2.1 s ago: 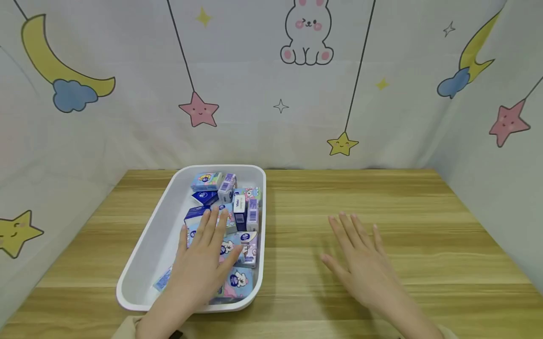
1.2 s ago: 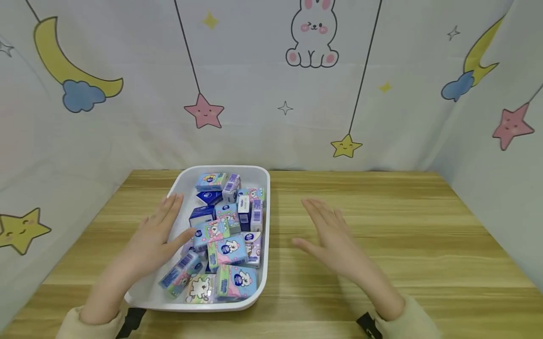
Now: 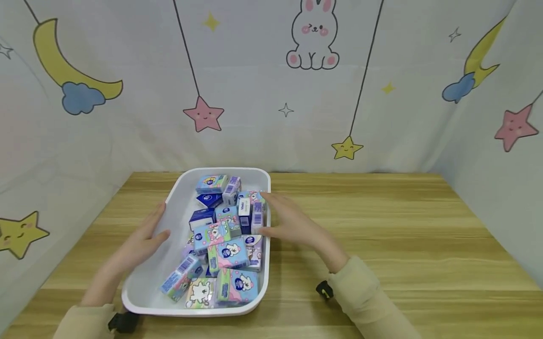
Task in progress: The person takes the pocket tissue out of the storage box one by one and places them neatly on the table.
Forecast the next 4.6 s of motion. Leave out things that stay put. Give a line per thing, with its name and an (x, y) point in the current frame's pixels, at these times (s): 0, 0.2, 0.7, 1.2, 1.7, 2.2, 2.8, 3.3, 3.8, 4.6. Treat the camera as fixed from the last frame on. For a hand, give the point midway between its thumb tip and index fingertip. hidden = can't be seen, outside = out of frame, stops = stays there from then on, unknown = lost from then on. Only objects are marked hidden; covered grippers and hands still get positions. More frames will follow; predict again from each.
purple cartoon tissue pack: (258, 217) (258, 217) (258, 217) (255, 220) (257, 215) (265, 205) (271, 205) (284, 201) (293, 200) (293, 203)
right hand: (255, 209) (251, 209) (248, 212) (247, 215) (250, 209) (259, 199) (267, 202) (281, 201) (290, 199) (291, 201)

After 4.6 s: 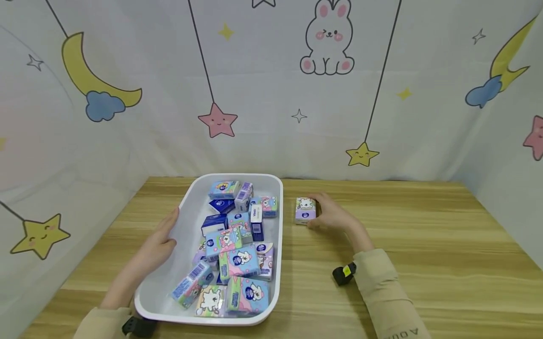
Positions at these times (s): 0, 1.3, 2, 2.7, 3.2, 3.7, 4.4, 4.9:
light blue and pink tissue pack: (266, 205) (266, 205) (266, 205) (266, 205) (266, 205) (266, 205) (258, 204) (252, 203)
right hand: (303, 208) (304, 205) (300, 193) (273, 187) (254, 188) (254, 193) (256, 205) (256, 203)

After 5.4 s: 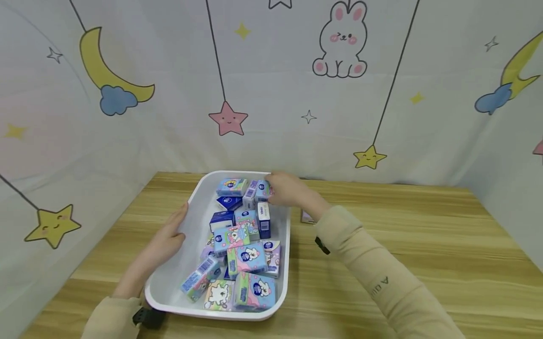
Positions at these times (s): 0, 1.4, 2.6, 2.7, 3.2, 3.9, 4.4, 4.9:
light blue and pink tissue pack: (266, 190) (316, 189) (334, 210) stops
right hand: (263, 190) (308, 187) (325, 202) (325, 202) (324, 202) (325, 202) (324, 199) (323, 198)

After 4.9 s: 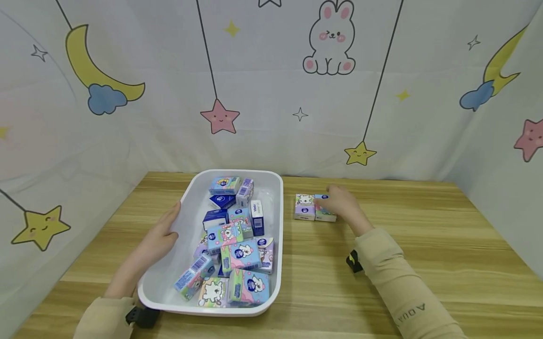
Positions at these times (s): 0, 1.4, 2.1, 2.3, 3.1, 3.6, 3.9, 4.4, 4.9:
navy and white tissue pack: (257, 218) (257, 218) (257, 218) (257, 218) (258, 216) (259, 207) (263, 197) (272, 191) (284, 189)
right hand: (316, 194) (270, 197) (251, 208) (250, 209) (250, 209) (252, 198) (256, 189) (268, 180) (280, 182)

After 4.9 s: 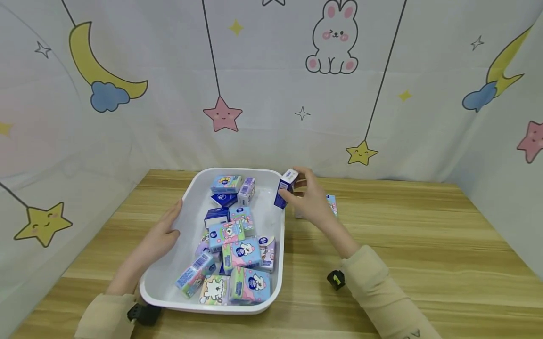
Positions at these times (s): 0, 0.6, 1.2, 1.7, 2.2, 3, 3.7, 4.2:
navy and white tissue pack: (286, 188) (304, 193) (317, 196) (331, 200) (342, 203) (347, 206) (347, 209) (345, 211)
right hand: (282, 181) (299, 180) (312, 185) (325, 190) (333, 192) (338, 202) (337, 205) (335, 206)

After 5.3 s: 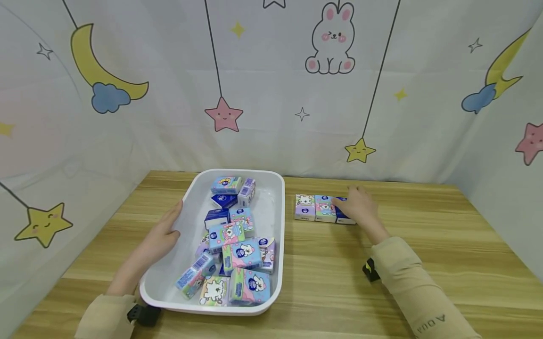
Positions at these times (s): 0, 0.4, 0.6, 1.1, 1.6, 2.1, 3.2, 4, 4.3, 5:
right hand: (336, 193) (326, 187) (316, 185) (283, 181) (262, 183) (251, 186) (238, 187) (239, 191) (240, 192) (244, 186)

